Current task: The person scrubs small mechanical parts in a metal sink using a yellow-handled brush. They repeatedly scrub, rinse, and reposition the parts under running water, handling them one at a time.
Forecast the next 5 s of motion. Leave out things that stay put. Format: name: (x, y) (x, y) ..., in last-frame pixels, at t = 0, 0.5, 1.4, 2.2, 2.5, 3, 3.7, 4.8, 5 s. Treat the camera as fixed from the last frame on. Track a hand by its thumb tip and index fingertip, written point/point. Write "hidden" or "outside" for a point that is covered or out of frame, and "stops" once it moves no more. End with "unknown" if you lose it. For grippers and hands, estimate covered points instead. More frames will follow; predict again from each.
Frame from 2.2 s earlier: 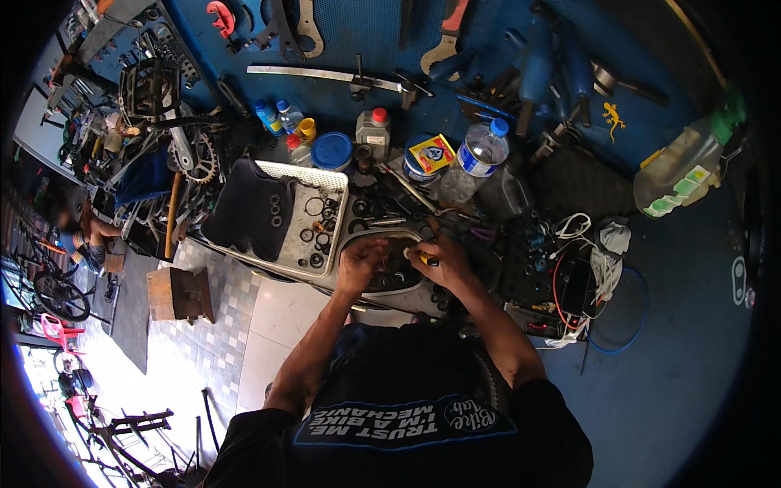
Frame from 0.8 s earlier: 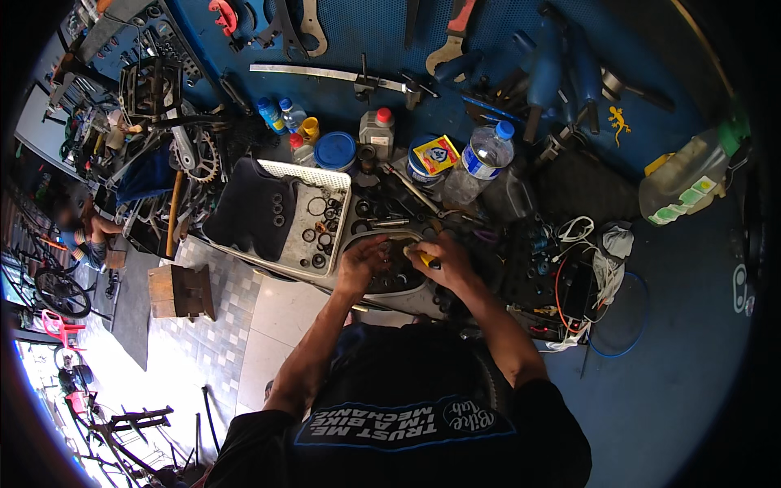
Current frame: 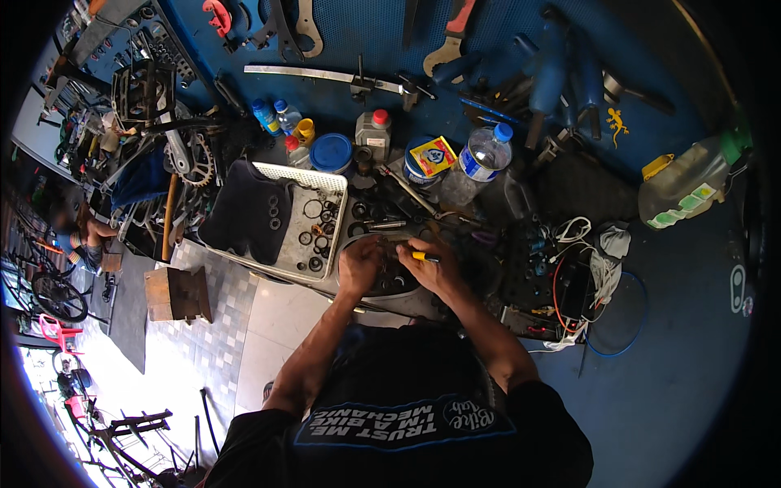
yellow-handled brush: (415, 254) (421, 259) (423, 253) (464, 259) (461, 259) (458, 261) (456, 260) (467, 259) (471, 259)
small metal ring bearing: (384, 250) (384, 249) (386, 249) hidden hidden hidden (404, 240) (407, 225) hidden
left hand: (376, 250)/(376, 238) (379, 253)/(380, 244) (379, 250)/(380, 238) (399, 258)/(400, 246) (393, 259)/(396, 252) (399, 259)/(401, 248) (407, 242)/(401, 248) (428, 232)/(414, 214) (416, 255)/(406, 249)
right hand: (399, 250)/(408, 251) (403, 256)/(409, 249) (403, 248)/(412, 250) (444, 249)/(451, 252) (443, 250)/(449, 254) (439, 252)/(446, 256) (436, 252)/(443, 254) (446, 250)/(449, 252) (453, 251)/(455, 252)

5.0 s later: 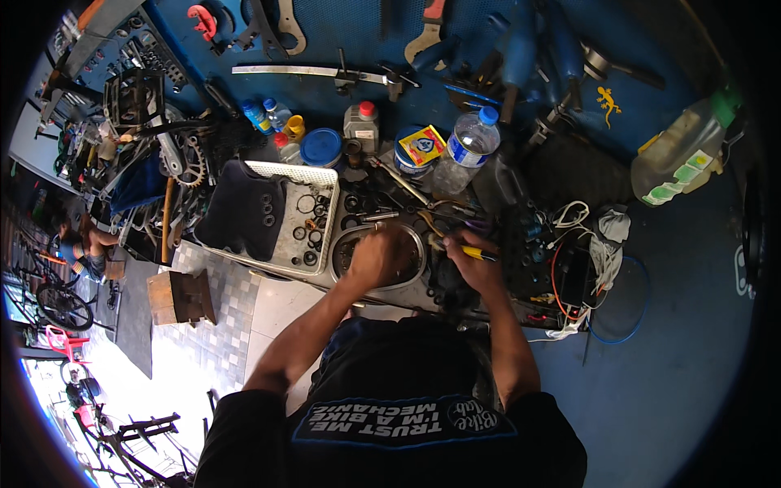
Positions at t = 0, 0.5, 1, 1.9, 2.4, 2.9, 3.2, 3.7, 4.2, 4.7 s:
yellow-handled brush: (466, 249) (481, 254) (475, 254) (461, 252) (429, 253) (419, 245) (423, 245) (427, 247) (427, 249) (420, 258)
left hand: (410, 246)/(401, 241) (403, 273)/(407, 268) (278, 197)/(280, 192) (410, 254)/(407, 244) (394, 244)/(395, 232) (377, 244)/(379, 228) (381, 241)/(379, 225) (384, 242)/(383, 228) (378, 243)/(380, 238) (378, 248)/(384, 241)
right hand: (447, 241)/(450, 242) (461, 248)/(463, 250) (455, 247)/(459, 248) (442, 246)/(447, 238) (417, 254)/(424, 245) (399, 240)/(399, 239) (405, 237)/(407, 233) (408, 238)/(413, 236) (407, 247)/(408, 243) (404, 262)/(404, 249)

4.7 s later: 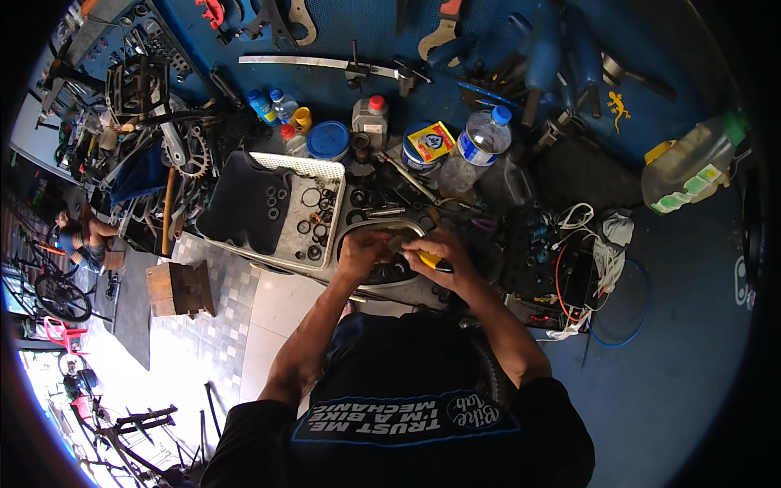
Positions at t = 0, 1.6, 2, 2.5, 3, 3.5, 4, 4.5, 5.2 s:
left hand: (381, 244)/(387, 238) (383, 244)/(386, 240) (384, 245)/(388, 234) (381, 240)/(382, 228) (382, 239)/(385, 228) (385, 241)/(385, 232) (381, 245)/(387, 237) (380, 244)/(386, 234) (378, 240)/(378, 220)
right hand: (408, 260)/(408, 246) (408, 262)/(408, 250) (415, 249)/(417, 243) (403, 238)/(412, 233) (405, 248)/(414, 246) (410, 257)/(409, 245) (408, 258)/(408, 247) (412, 253)/(414, 242) (402, 240)/(408, 238)

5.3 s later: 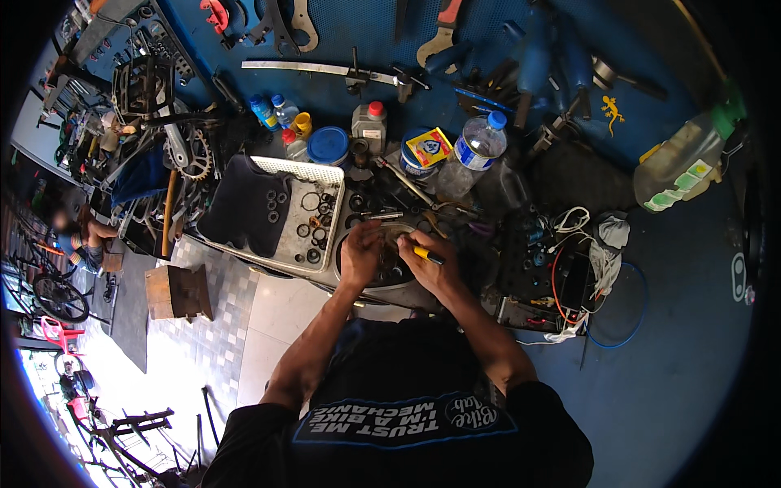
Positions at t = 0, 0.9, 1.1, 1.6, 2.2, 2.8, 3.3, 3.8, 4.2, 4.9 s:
yellow-handled brush: (417, 249) (423, 248) (414, 260) (417, 252) (414, 265) (420, 267) (423, 250) (415, 251) (410, 259) (421, 248)
left hand: (377, 242)/(376, 224) (381, 239)/(383, 232) (383, 243)/(386, 238) (377, 244)/(377, 238) (379, 245)/(381, 242) (382, 246)/(384, 246) (379, 251)/(383, 236) stops
right hand: (398, 244)/(406, 244) (407, 248)/(409, 237) (404, 262)/(411, 249) (397, 253)/(400, 245) (400, 264)/(402, 252) (404, 265)/(403, 253) (407, 250)/(409, 245) (394, 248)/(395, 235) (395, 254)/(398, 244) (400, 244)/(404, 245)

